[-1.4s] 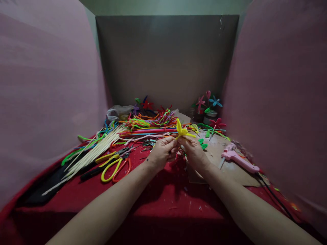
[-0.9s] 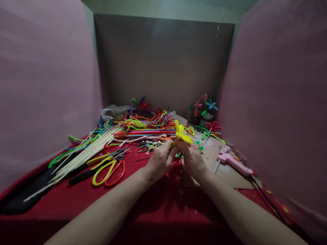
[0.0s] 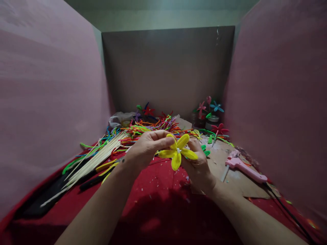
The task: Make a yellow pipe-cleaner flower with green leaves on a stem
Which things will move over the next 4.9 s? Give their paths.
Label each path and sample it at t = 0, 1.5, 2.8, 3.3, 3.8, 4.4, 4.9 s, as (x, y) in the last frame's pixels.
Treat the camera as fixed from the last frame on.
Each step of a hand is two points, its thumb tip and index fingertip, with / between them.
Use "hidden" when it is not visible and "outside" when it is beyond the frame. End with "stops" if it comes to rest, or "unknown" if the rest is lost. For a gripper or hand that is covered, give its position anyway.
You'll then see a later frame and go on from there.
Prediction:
yellow pipe-cleaner flower: (178, 150) (174, 156) (176, 154) (177, 154) (188, 139) (189, 139) (184, 138)
left hand: (173, 140)/(175, 143) (175, 144)/(170, 152) (177, 166)/(175, 168) (178, 167)/(180, 161) (172, 146)/(172, 148) (181, 150)/(182, 153) (185, 147)/(180, 152)
right hand: (179, 154)/(174, 154) (175, 159)/(171, 160) (176, 157)/(172, 157) (176, 158)/(170, 157) (185, 144)/(181, 143) (184, 142)/(182, 141) (182, 144)/(178, 145)

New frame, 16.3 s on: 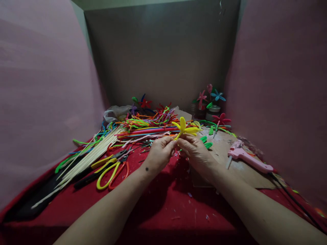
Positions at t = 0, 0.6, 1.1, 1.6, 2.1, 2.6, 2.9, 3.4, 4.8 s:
left hand: (179, 141)/(176, 151) (180, 141)/(181, 146) unknown

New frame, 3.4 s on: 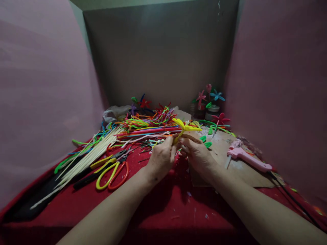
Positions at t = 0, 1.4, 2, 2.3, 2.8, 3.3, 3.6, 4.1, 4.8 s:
left hand: (176, 144)/(179, 140) (180, 140)/(179, 150) (179, 141)/(180, 148) (184, 144)/(181, 150) (178, 138)/(175, 145) (177, 138)/(178, 143) (176, 140)/(177, 144) (180, 143)/(178, 148) (179, 140)/(178, 146)

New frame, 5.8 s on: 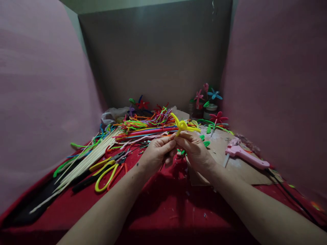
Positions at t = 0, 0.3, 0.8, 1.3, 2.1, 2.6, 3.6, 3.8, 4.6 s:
yellow pipe-cleaner flower: (183, 127) (183, 131) (176, 138) (174, 140) (173, 136) (185, 127) (177, 123) (177, 123) (174, 124)
left hand: (177, 141)/(179, 146) (171, 136)/(174, 139) (164, 126)/(156, 145) (163, 128)/(164, 147) (169, 141)/(164, 140) (154, 129)/(152, 127) (172, 134)/(171, 141) (171, 136)/(172, 141) (170, 137)/(169, 144)
right hand: (176, 139)/(175, 141) (175, 139)/(174, 139) (175, 144)/(170, 144) (176, 144)/(172, 144) (176, 143)/(172, 143) (179, 135)/(176, 134) (174, 134)/(170, 134) (174, 136)/(171, 137) (170, 138)/(166, 134)

